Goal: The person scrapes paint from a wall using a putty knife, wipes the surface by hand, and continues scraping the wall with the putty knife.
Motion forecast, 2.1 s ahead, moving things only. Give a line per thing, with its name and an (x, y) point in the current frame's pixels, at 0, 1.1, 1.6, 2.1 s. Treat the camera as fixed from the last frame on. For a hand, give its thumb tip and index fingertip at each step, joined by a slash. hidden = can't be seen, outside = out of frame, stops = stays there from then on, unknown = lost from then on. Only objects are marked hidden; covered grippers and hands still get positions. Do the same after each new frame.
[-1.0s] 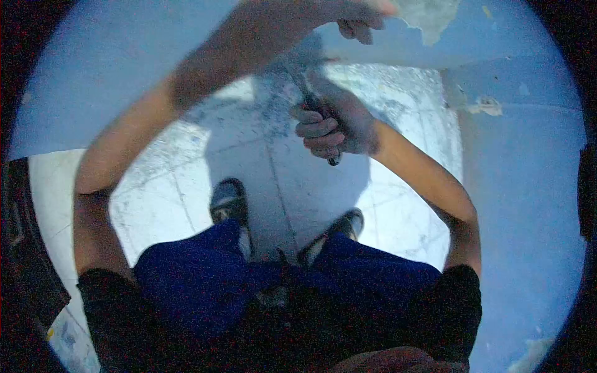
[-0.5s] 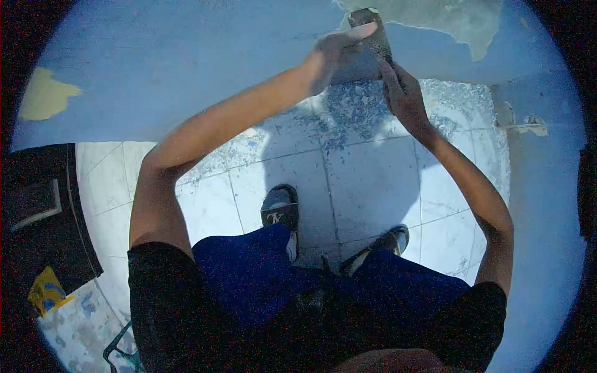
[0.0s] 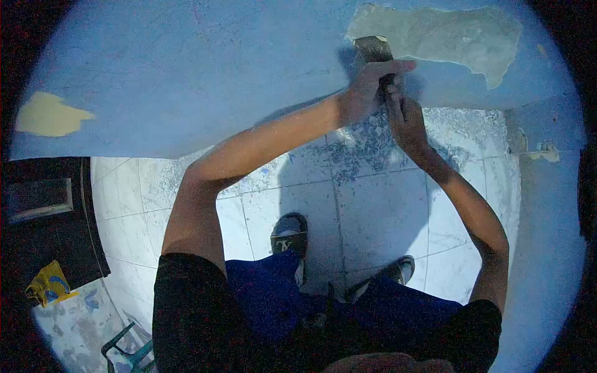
metal putty knife with dark handle: (382, 68) (396, 81) (387, 73) (391, 68)
left hand: (402, 61)/(402, 76) (383, 101)/(396, 100) (358, 138)/(360, 134) (291, 76)/(324, 25)
right hand: (388, 99)/(387, 92) (400, 97)/(395, 97) (382, 100)/(389, 86) (394, 93)/(391, 81)

